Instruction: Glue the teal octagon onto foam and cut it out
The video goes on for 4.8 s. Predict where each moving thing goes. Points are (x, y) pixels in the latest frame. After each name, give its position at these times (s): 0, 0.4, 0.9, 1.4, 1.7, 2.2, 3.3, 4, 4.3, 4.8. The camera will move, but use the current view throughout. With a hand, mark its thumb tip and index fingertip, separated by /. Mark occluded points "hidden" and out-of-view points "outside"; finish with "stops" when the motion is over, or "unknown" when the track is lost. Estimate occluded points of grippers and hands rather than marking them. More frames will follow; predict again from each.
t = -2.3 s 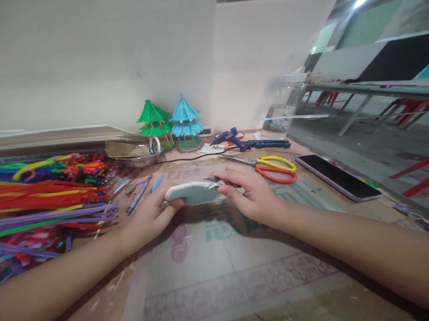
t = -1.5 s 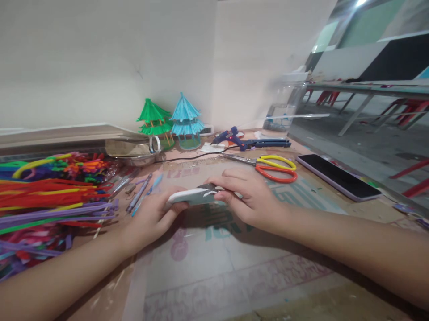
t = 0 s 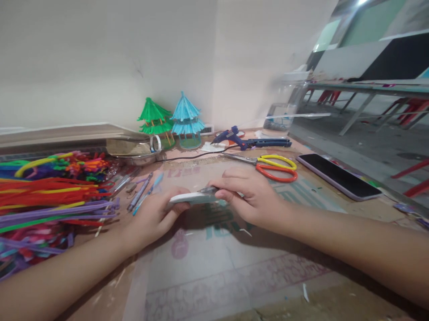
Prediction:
teal octagon on white foam: (195, 198) (194, 192) (194, 194) (194, 192) (194, 194) (194, 195) (192, 186) stops
small metal thread snips: (214, 190) (216, 181) (215, 185) (217, 181) (215, 187) (215, 189) (219, 177) stops
left hand: (185, 202)/(191, 204) (183, 197)/(188, 193) (182, 199)/(188, 197) (182, 197)/(187, 193) (181, 199)/(189, 199) (183, 199)/(189, 201) (180, 190)/(183, 187) (181, 191)/(182, 190) stops
right hand: (214, 192)/(206, 193) (217, 186)/(207, 182) (216, 190)/(205, 188) (217, 185)/(208, 183) (214, 191)/(206, 188) (214, 193)/(206, 192) (219, 178)/(206, 175) (219, 177)/(207, 178) (218, 180)/(206, 176) (218, 183)/(207, 181)

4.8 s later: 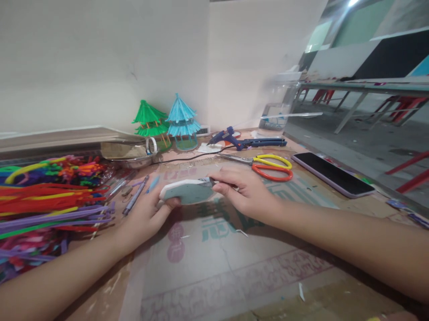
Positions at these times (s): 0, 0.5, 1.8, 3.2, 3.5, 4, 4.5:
small metal thread snips: (214, 182) (214, 179) (214, 180) (214, 180) (214, 180) (213, 184) (211, 190)
right hand: (212, 185)/(202, 183) (213, 182)/(201, 180) (213, 181)/(204, 178) (213, 183)/(204, 179) (213, 182)/(202, 180) (212, 187)/(200, 184) (210, 192)/(200, 192)

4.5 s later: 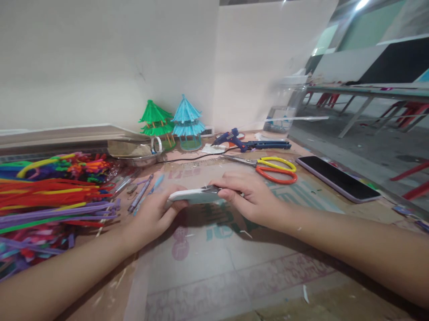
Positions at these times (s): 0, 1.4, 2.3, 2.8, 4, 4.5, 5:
teal octagon on white foam: (195, 196) (196, 197) (192, 192) (186, 185) (188, 186) stops
small metal thread snips: (217, 189) (218, 186) (227, 180) (219, 177) (221, 175) (219, 180) (219, 181)
left hand: (184, 199)/(189, 199) (185, 200)/(191, 200) (189, 195)/(184, 185) (183, 188)/(179, 180) (186, 190)/(180, 182) (182, 192)/(176, 191) (183, 192)/(177, 190)
right hand: (216, 191)/(206, 191) (217, 186)/(205, 186) (214, 186)/(210, 183) (218, 179)/(206, 175) (219, 177)/(208, 172) (216, 184)/(205, 179) (217, 182)/(207, 181)

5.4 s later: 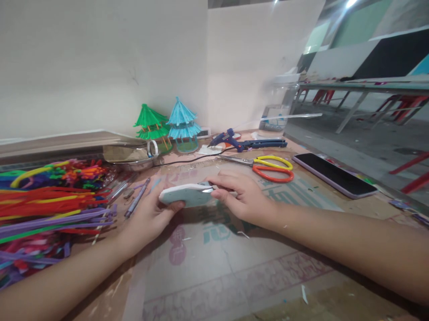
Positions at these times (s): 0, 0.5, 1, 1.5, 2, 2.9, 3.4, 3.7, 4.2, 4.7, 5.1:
small metal thread snips: (213, 187) (212, 186) (211, 188) (210, 187) (208, 194) (216, 178) (219, 183) (217, 182) (215, 184) stops
left hand: (180, 199)/(178, 197) (180, 199)/(179, 198) (182, 200)/(179, 202) (181, 200)/(179, 199) (182, 203)/(181, 204) (181, 196)/(177, 187) (183, 198)/(183, 192) (177, 196)/(181, 194) (178, 196)/(177, 199) (176, 195)/(180, 197) (177, 195)/(182, 198)
right hand: (211, 190)/(201, 185) (210, 187)/(201, 186) (210, 194)/(200, 188) (209, 192)/(199, 187) (209, 199)/(197, 192) (212, 182)/(201, 177) (206, 188)/(206, 191) (213, 186)/(203, 180) stops

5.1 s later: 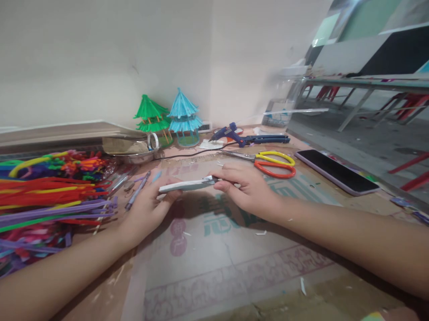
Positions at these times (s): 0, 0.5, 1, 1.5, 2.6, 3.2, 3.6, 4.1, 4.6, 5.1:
teal octagon on white foam: (187, 185) (188, 187) (188, 189) (188, 189) (189, 194) (186, 183) (187, 184) (188, 186) (186, 183) (183, 181)
small metal thread snips: (217, 180) (216, 181) (214, 185) (215, 182) (208, 190) (218, 170) (218, 173) (218, 172) (221, 175) (218, 170)
left hand: (178, 188)/(182, 191) (180, 190)/(185, 192) (181, 192)/(187, 194) (181, 191)/(186, 192) (183, 196)/(190, 195) (182, 188)/(183, 186) (181, 190)/(181, 187) (183, 192)/(184, 187) (186, 190)/(182, 180) (178, 184)/(176, 176)
right hand: (213, 182)/(205, 181) (213, 186)/(205, 181) (212, 189)/(204, 186) (212, 187)/(205, 182) (206, 195)/(199, 190) (214, 172)/(204, 169) (214, 175)/(204, 170) (214, 174)/(203, 170) (209, 180)/(206, 178) (215, 174)/(205, 169)

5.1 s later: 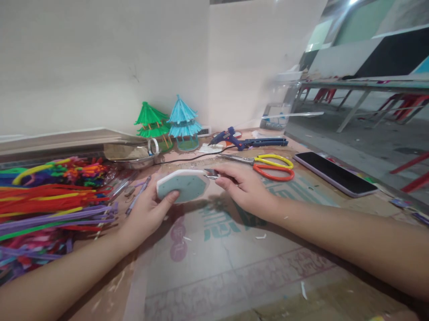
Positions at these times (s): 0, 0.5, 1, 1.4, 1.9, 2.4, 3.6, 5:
teal octagon on white foam: (183, 185) (185, 189) (185, 187) (187, 192) (187, 193) (187, 194) (189, 197) (186, 190)
small metal thread snips: (217, 175) (217, 177) (218, 174) (213, 183) (215, 183) (213, 185) (212, 187) (217, 183)
left hand: (178, 189)/(177, 181) (182, 192)/(183, 187) (180, 190)/(180, 181) (180, 196)/(183, 194) (180, 197)/(182, 195) (180, 199)/(186, 196) (183, 201)/(189, 199) (180, 195)/(182, 193)
right hand: (214, 178)/(205, 173) (214, 180)/(203, 176) (213, 178)/(206, 172) (210, 186)/(204, 181) (211, 187)/(204, 183) (210, 191)/(203, 184) (210, 194)/(202, 187) (209, 188)/(204, 182)

